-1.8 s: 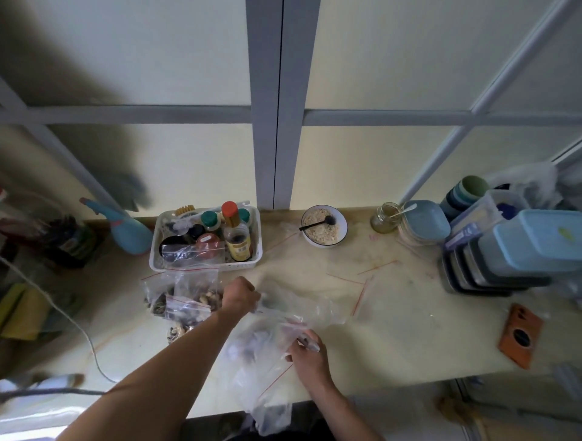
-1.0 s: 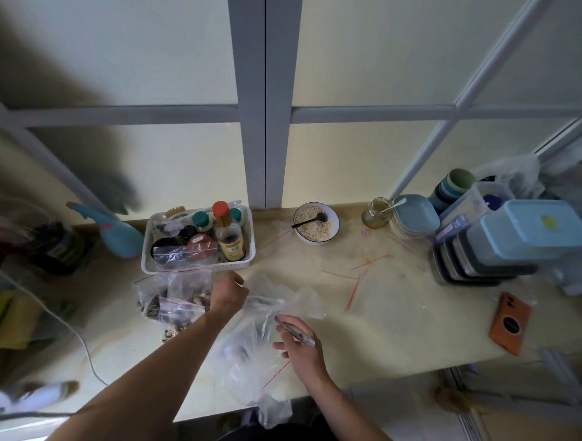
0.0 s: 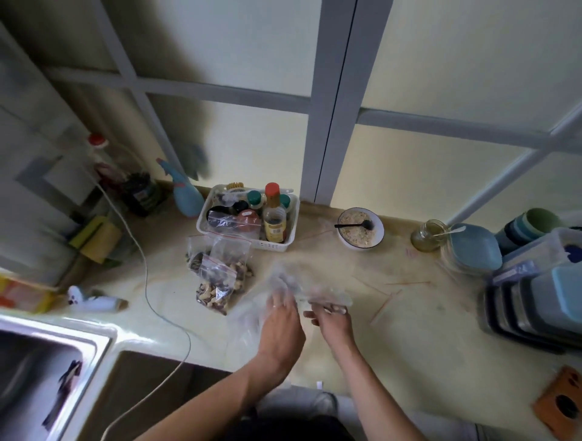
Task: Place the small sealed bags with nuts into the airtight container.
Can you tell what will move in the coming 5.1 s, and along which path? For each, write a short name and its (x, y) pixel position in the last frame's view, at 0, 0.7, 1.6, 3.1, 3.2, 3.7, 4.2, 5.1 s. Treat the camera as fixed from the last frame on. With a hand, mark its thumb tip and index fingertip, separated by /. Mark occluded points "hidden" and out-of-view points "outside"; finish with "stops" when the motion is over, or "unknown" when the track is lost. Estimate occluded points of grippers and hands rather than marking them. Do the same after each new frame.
metal spoon: (314, 304) (325, 313) (348, 311) (371, 324) (371, 325) (374, 325) (364, 328) (343, 327)
large translucent plastic bag with green print: (273, 305) (284, 299) (284, 306) (287, 310) stops
small zip bag of nuts: (266, 324) (267, 323) (279, 327) (285, 326) stops
left hand: (282, 325)/(290, 294) (284, 364)/(269, 317) (281, 332)/(286, 339) (301, 347)/(298, 346) (304, 345)/(303, 345) (300, 346)/(304, 346) (306, 339)/(306, 344) (311, 333)/(320, 338)
right hand: (314, 308)/(308, 306) (334, 316)/(326, 315) (366, 302)/(354, 307) (386, 310)/(374, 320) (385, 309)/(375, 322) (387, 310)/(378, 323) (373, 314)/(369, 325) (349, 314)/(345, 331)

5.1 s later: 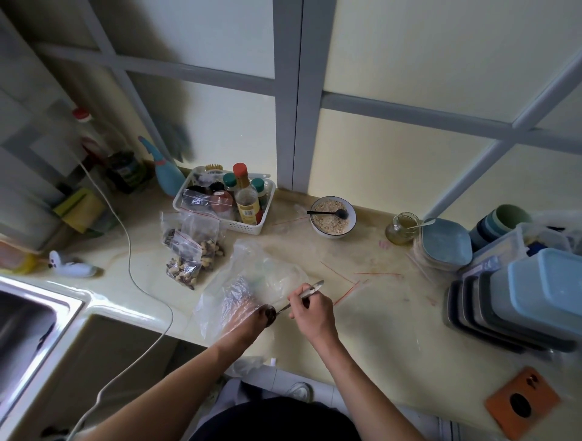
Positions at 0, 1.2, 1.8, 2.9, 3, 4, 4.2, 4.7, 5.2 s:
metal spoon: (291, 304) (257, 270) (261, 279) (244, 269) (246, 270) (278, 287) (275, 281) (298, 280) (307, 293)
large translucent plastic bag with green print: (247, 286) (231, 278) (230, 287) (212, 295) (212, 294) (236, 295) (244, 281) (245, 274) (247, 270)
small zip bag of nuts: (238, 298) (227, 291) (225, 283) (213, 300) (213, 300) (233, 283) (237, 279) hidden hidden
left hand: (267, 310)/(273, 315) (218, 267)/(217, 255) (213, 275)/(219, 267) (216, 240)/(222, 238) (216, 231)/(218, 235) (253, 243)/(253, 244) (235, 235)/(232, 213) (249, 302)/(251, 288) (256, 285)/(238, 287)
right hand: (298, 292)/(292, 307) (268, 268)/(264, 268) (265, 269)/(269, 276) (241, 264)/(241, 273) (243, 265)/(243, 273) (271, 282)/(264, 282) (277, 279)/(273, 281) (310, 279)/(301, 282) (327, 286)/(316, 295)

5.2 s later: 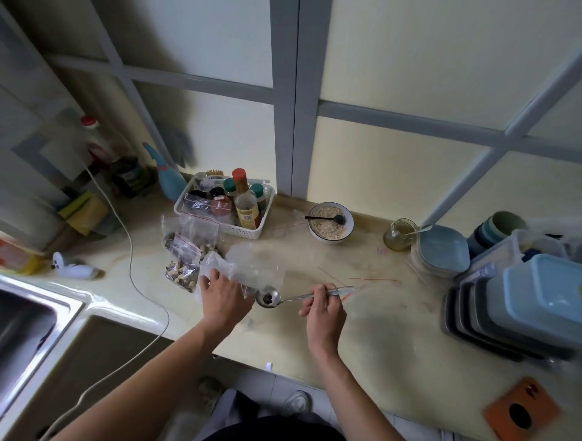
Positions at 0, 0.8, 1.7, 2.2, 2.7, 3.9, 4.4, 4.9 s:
metal spoon: (302, 296) (275, 286) (244, 280) (271, 282) (275, 287) (266, 271) (335, 295) (324, 310)
large translucent plastic bag with green print: (244, 273) (232, 274) (236, 266) (245, 269) (242, 269) (251, 261) (291, 263) (304, 285)
small zip bag of nuts: hidden (242, 283) (236, 268) (244, 282) hidden (233, 272) (239, 248) (211, 228)
left hand: (252, 288)/(234, 290) (245, 300)/(248, 300) (221, 273)/(231, 260) (237, 285)/(236, 282) (238, 271)/(229, 278) (223, 258)/(216, 267) (221, 244)/(218, 251) (193, 220)/(197, 230)
right hand: (322, 289)/(311, 298) (278, 279)/(273, 285) (246, 276)/(234, 271) (280, 284)/(268, 283) (276, 289)/(271, 282) (283, 287)/(278, 294) (340, 307)/(336, 310) (326, 308)/(325, 317)

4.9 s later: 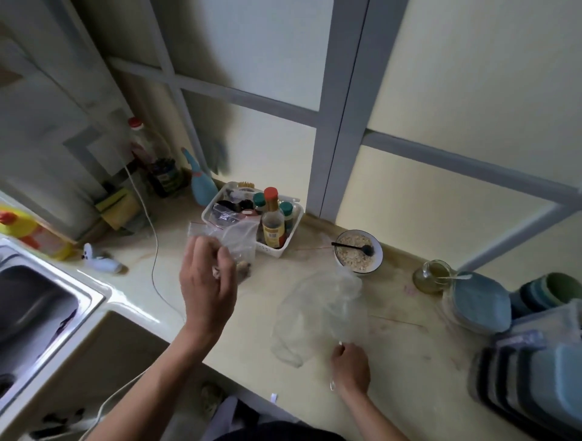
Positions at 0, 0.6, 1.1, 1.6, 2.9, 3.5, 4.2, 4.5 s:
metal spoon: (339, 347) (316, 344) stops
large translucent plastic bag with green print: (320, 314) (324, 311) (335, 312) stops
small zip bag of nuts: (236, 255) (238, 287) (218, 297) (218, 301) (237, 290) (234, 287) (221, 278) (231, 275)
left hand: (220, 248)/(223, 258) (241, 291)/(233, 294) (216, 302)/(215, 298) (207, 290)/(207, 288) (233, 284)/(227, 294) (235, 276)/(242, 283) (221, 267)/(224, 279) (230, 263)/(235, 274)
right hand: (342, 346)/(339, 355) (336, 330)/(328, 333) (268, 278)/(261, 271) (239, 302)/(239, 304) (256, 281)/(254, 287) (242, 294)/(246, 295) (254, 289)/(254, 290) (254, 286)/(249, 290)

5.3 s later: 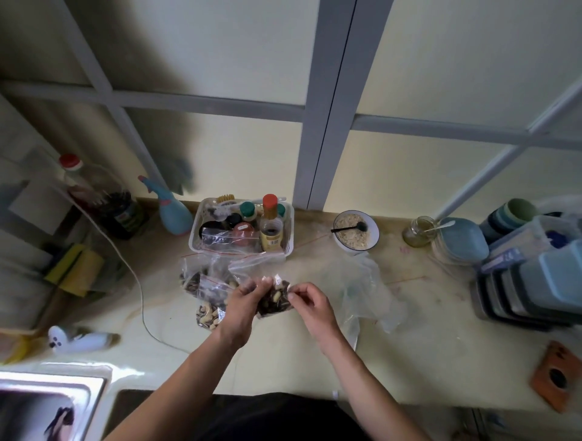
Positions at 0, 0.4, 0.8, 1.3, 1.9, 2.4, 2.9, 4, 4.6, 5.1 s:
small zip bag of nuts: (269, 289) (273, 297) (277, 300) (281, 305) (286, 323) (284, 321) (282, 315) (299, 343) (298, 341) (291, 340)
left hand: (273, 279)/(278, 288) (275, 288)/(278, 293) (281, 294)/(285, 300) (264, 290)/(280, 299) (269, 292)/(284, 309) (268, 289)/(280, 310) (264, 287)/(277, 305) (286, 303)/(288, 312) (284, 305)/(284, 311) (282, 308)/(282, 315)
right hand: (290, 296)/(289, 295) (296, 302)/(290, 307) (288, 297)/(287, 300) (292, 293)/(286, 300) (312, 286)/(298, 305) (310, 287)/(296, 305) (310, 282)/(297, 299) (295, 290)/(295, 308) (294, 296)/(290, 303) (292, 300)/(289, 308)

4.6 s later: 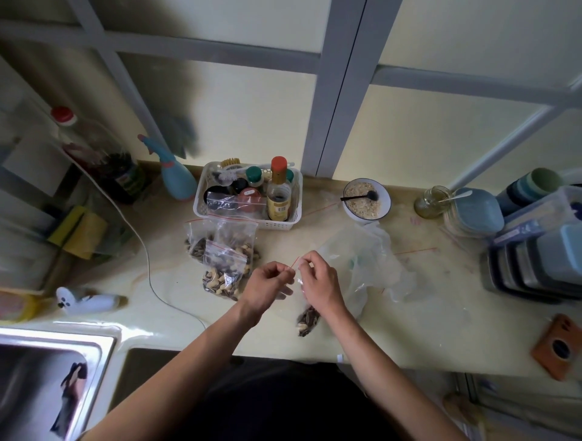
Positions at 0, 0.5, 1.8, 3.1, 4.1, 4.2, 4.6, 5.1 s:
small zip bag of nuts: (306, 307) (299, 306) (293, 295) (295, 286) stops
left hand: (292, 271)/(292, 278) (290, 274)/(290, 282) (289, 278)/(285, 288) (294, 268)/(290, 278) (294, 270)/(292, 276) (294, 271)/(293, 276) (296, 271)/(291, 281) (289, 285)/(287, 291)
right hand: (303, 263)/(299, 270) (301, 267)/(297, 274) (295, 275)/(294, 279) (296, 266)/(295, 269) (297, 270)/(296, 274) (298, 269)/(299, 273) (297, 270)/(296, 274) (302, 275)/(299, 280)

